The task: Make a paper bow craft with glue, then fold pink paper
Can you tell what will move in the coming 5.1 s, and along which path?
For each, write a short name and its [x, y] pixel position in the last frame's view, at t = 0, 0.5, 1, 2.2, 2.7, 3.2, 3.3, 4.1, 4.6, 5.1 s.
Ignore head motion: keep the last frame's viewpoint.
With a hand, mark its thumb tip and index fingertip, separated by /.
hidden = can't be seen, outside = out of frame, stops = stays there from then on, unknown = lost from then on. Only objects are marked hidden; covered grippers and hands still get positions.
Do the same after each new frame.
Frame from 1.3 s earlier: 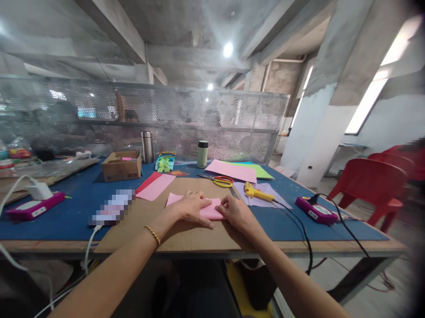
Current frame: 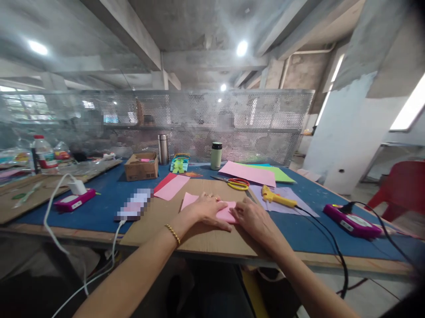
folded pink paper sheet: [214, 208] [211, 209] [209, 211] [209, 211] [209, 212] [210, 213] [210, 212] [211, 211] [210, 213] [208, 217]
left hand: [233, 233]/[229, 208] [230, 229]/[223, 208] [202, 228]/[196, 210] [187, 214]/[193, 202] [184, 214]/[193, 213] [183, 213]/[191, 208] [183, 213]/[190, 207] [183, 214]/[188, 220] [186, 213]/[191, 214] [199, 224]/[191, 221]
right hand: [234, 208]/[236, 214] [232, 210]/[231, 216] [231, 209]/[231, 216] [230, 209]/[232, 218] [233, 210]/[231, 214] [233, 211]/[231, 214] [233, 211]/[231, 213] [233, 210]/[234, 217] [231, 210]/[230, 214] [226, 217]/[229, 213]

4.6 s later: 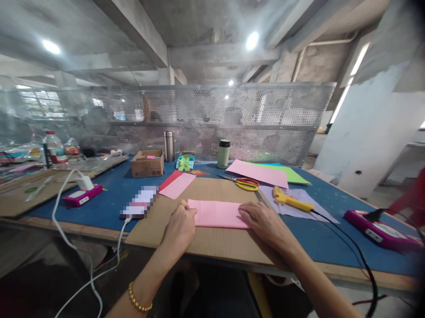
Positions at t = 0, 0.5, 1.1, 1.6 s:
folded pink paper sheet: [218, 214] [215, 218] [216, 223] [219, 224]
left hand: [192, 213]/[197, 214] [206, 225]/[197, 222] [206, 234]/[196, 224] [206, 234]/[196, 221]
right hand: [240, 212]/[239, 217] [235, 219]/[238, 215] [239, 226]/[239, 218] [239, 224]/[242, 221]

